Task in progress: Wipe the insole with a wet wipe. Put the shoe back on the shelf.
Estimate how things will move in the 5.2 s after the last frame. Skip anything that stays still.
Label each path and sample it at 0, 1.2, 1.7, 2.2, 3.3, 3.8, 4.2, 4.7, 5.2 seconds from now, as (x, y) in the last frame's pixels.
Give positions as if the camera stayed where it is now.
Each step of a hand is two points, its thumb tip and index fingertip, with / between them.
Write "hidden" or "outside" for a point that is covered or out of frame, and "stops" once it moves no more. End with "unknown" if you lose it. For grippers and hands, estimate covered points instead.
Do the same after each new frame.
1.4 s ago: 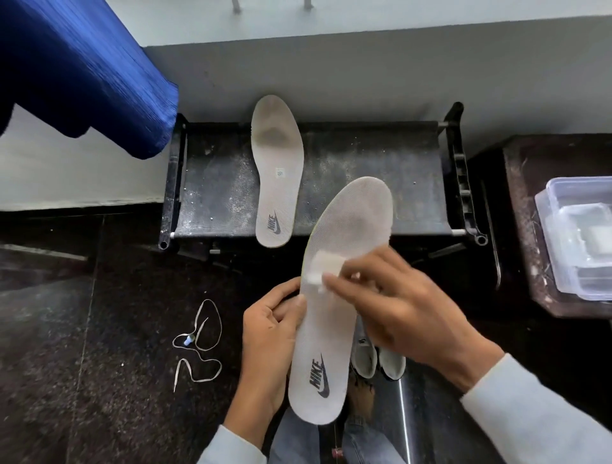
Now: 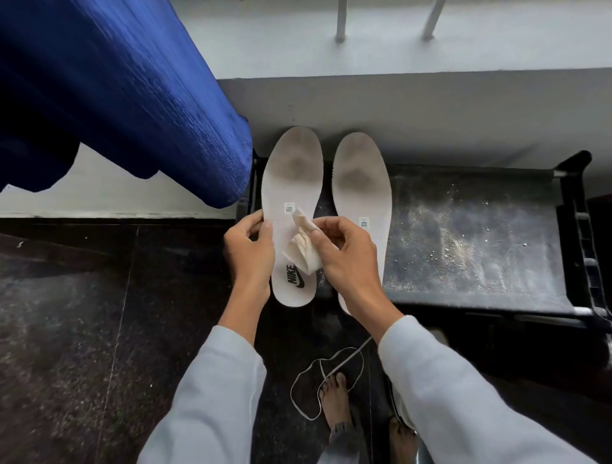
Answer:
white wet wipe: (303, 245) (432, 307) outside outside outside stops
white Nike sneaker: (422, 387) (422, 387) (422, 387) (422, 387) (422, 387) (422, 387) (422, 387) (422, 387) (400, 373)
left hand: (267, 222)/(265, 207) (454, 319)/(421, 280) outside outside outside outside outside (359, 418)/(353, 398) (398, 404)/(390, 377)
right hand: (310, 225)/(311, 223) (463, 311)/(458, 296) outside outside outside outside/(442, 453) (370, 446)/(376, 406) (379, 388)/(385, 369) (400, 392)/(394, 373)

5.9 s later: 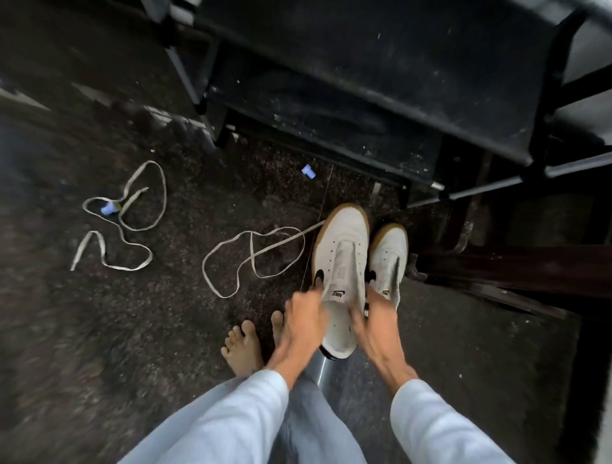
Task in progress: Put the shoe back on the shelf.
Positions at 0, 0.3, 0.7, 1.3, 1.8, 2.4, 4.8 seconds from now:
white Nike sneaker: (340, 277) (395, 321) outside outside outside outside outside
left hand: (319, 304)/(322, 287) (377, 369)/(376, 286) unknown

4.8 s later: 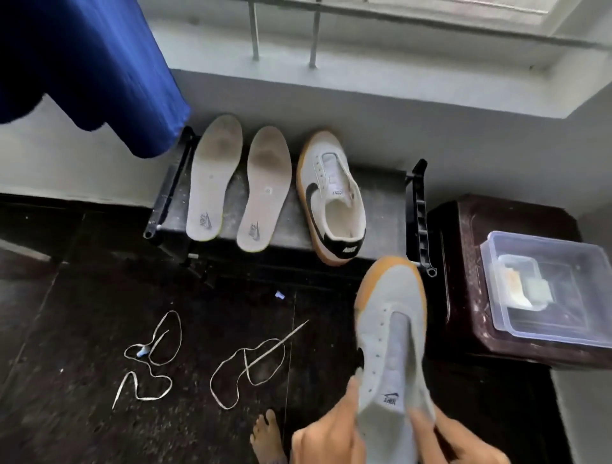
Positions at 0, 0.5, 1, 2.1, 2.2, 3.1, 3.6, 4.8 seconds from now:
white Nike sneaker: hidden (417, 210) (417, 193) (416, 186) (416, 186) (416, 186) (416, 186) (392, 209)

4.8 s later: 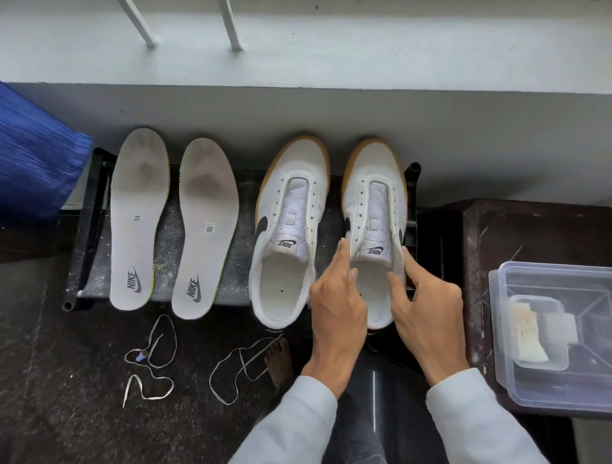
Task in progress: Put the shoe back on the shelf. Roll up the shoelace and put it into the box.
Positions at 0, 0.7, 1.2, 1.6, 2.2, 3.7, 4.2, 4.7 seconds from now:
white Nike sneaker: (375, 232) (369, 262) stops
white shoelace: (242, 366) (242, 366) (242, 366) (242, 366) (248, 363) outside hidden hidden
left hand: (350, 271)/(341, 239) (375, 325)/(349, 275) (273, 461)/(261, 413) (244, 444)/(234, 410) (251, 364)/(248, 345) outside unknown
right hand: (390, 270)/(395, 240) (384, 303)/(412, 259) (307, 444)/(329, 385) (279, 409)/(288, 377) (297, 331)/(292, 323) unknown

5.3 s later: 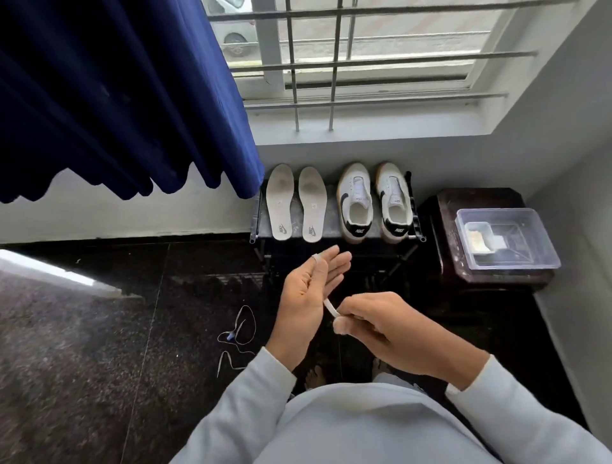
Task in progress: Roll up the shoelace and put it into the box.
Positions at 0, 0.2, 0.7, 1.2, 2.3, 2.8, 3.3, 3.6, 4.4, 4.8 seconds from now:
white shoelace: (328, 302) (360, 313) (381, 280) (385, 265) (409, 289) (407, 289) (379, 271) (413, 297) (378, 270) (386, 269)
left hand: (321, 260)/(339, 249) (358, 280)/(388, 301) (362, 244)/(398, 256) (371, 235)/(411, 245) (394, 247)/(451, 283) (406, 250)/(434, 281) (368, 234)/(404, 251) (407, 250)/(439, 289) (366, 248)/(398, 250) (370, 248)/(399, 248)
right hand: (331, 321)/(337, 327) (361, 254)/(365, 265) (398, 289)/(411, 309) (402, 301)/(413, 324) (393, 251)/(399, 263) (413, 246)/(424, 265) (397, 318)/(407, 335) (404, 238)/(409, 247) (391, 285)/(390, 278) (385, 282)/(399, 257)

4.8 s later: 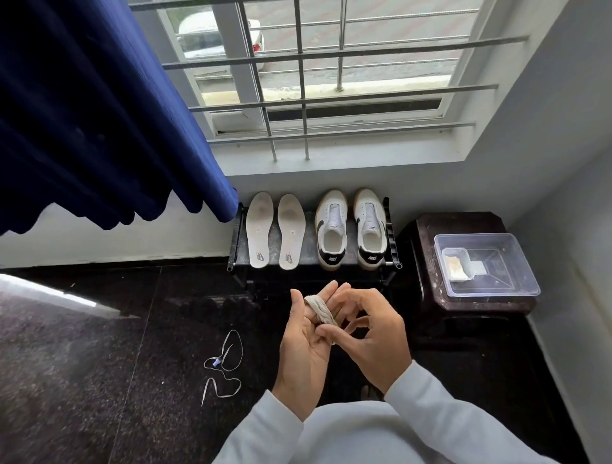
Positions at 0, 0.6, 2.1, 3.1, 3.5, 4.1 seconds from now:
white shoelace: (320, 311) (319, 314) (376, 314) (491, 262) (485, 267) (489, 256)
left hand: (300, 291)/(338, 288) (310, 303)/(329, 297) (364, 291)/(384, 300) (488, 260)/(488, 260) (488, 268)/(486, 273) (479, 272)/(473, 259)
right hand: (316, 326)/(332, 299) (319, 321)/(316, 312) (378, 310)/(383, 307) (492, 261)/(494, 260) (486, 270)/(488, 267) (482, 270)/(484, 256)

